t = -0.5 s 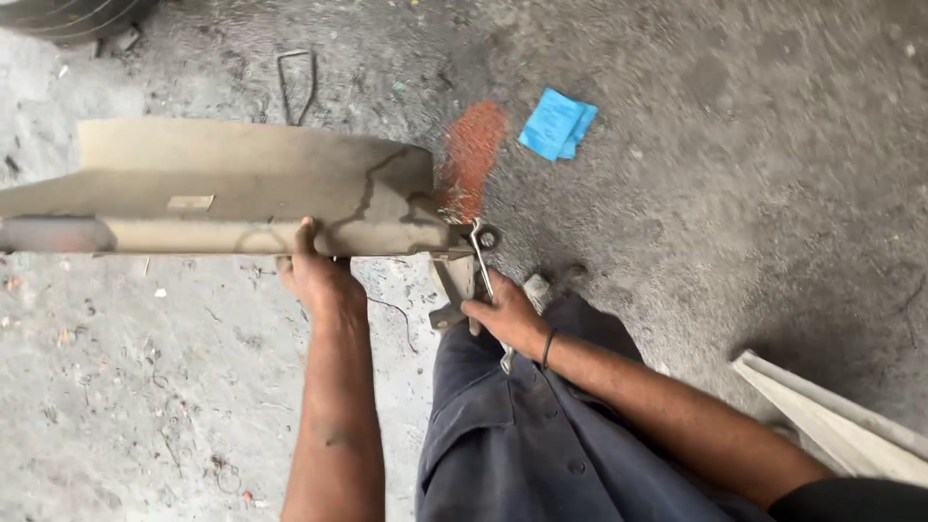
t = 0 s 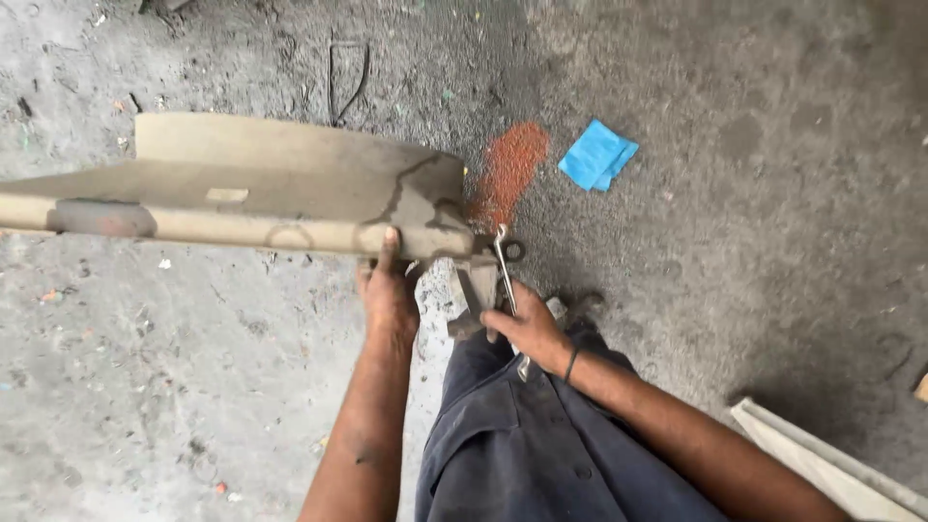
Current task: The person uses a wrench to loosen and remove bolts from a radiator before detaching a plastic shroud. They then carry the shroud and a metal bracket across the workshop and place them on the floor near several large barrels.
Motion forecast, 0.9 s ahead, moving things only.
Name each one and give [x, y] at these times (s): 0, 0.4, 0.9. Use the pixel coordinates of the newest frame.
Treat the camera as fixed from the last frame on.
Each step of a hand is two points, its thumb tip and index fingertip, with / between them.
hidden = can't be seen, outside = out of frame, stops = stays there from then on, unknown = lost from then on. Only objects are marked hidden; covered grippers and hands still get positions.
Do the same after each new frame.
beige plastic shroud with bracket: [268, 191] [221, 217] [209, 211]
silver wrench: [510, 293] [474, 295] [477, 257]
left hand: [392, 232]/[383, 224] [336, 254]/[341, 249] [305, 241]/[318, 236]
right hand: [486, 314]/[486, 301] [446, 332]/[452, 302] [452, 259]/[457, 272]

